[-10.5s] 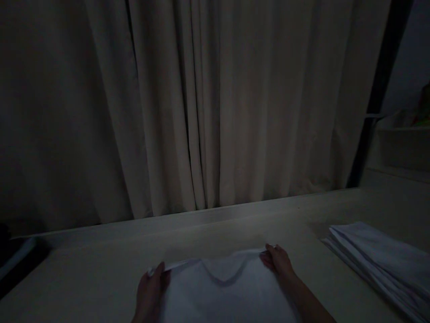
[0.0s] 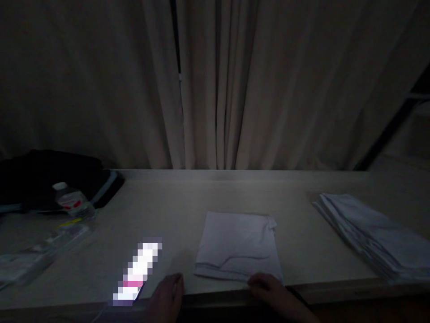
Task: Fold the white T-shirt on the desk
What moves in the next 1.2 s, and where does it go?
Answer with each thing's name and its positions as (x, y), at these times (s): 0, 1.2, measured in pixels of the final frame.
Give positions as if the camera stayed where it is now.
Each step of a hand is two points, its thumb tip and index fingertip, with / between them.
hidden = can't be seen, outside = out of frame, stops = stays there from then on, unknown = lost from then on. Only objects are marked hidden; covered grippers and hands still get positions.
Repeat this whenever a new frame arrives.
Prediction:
white T-shirt: (239, 247) (241, 258)
left hand: (180, 281)/(182, 276) (208, 269)/(211, 264)
right hand: (256, 291)/(250, 285) (274, 287)/(265, 269)

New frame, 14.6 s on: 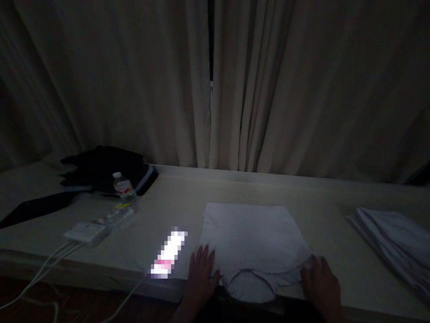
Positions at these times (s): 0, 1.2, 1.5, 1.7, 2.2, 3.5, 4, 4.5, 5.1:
left hand: (214, 271)/(215, 252) (220, 255)/(221, 242) (220, 254)/(221, 243) (220, 253)/(221, 242) (220, 254)/(221, 244) (200, 263)/(203, 255) (194, 268)/(200, 265) (220, 280)/(229, 269) (225, 261)/(228, 260)
right hand: (306, 269)/(310, 258) (275, 247)/(277, 241) (269, 248)/(275, 235) (267, 250)/(275, 236) (296, 285)/(293, 258) (306, 260)/(302, 256) (308, 271)/(304, 267) (297, 284)/(283, 267) (280, 271)/(275, 271)

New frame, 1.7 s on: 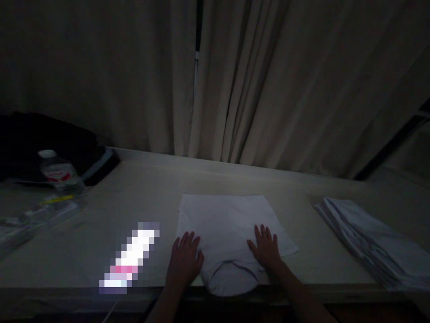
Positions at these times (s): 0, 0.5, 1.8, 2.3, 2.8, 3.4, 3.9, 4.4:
left hand: (199, 251)/(200, 238) (199, 251)/(200, 240) (174, 265)/(177, 255) (165, 273)/(173, 268) (199, 281)/(209, 267) (205, 258)/(209, 257) (214, 261)/(218, 258) (231, 258)/(234, 255)
right hand: (249, 242)/(257, 227) (276, 273)/(274, 247) (286, 248)/(282, 244) (287, 258)/(283, 255) (279, 272)/(266, 257) (263, 262)/(257, 262) (259, 250)/(254, 248) (249, 261)/(242, 252)

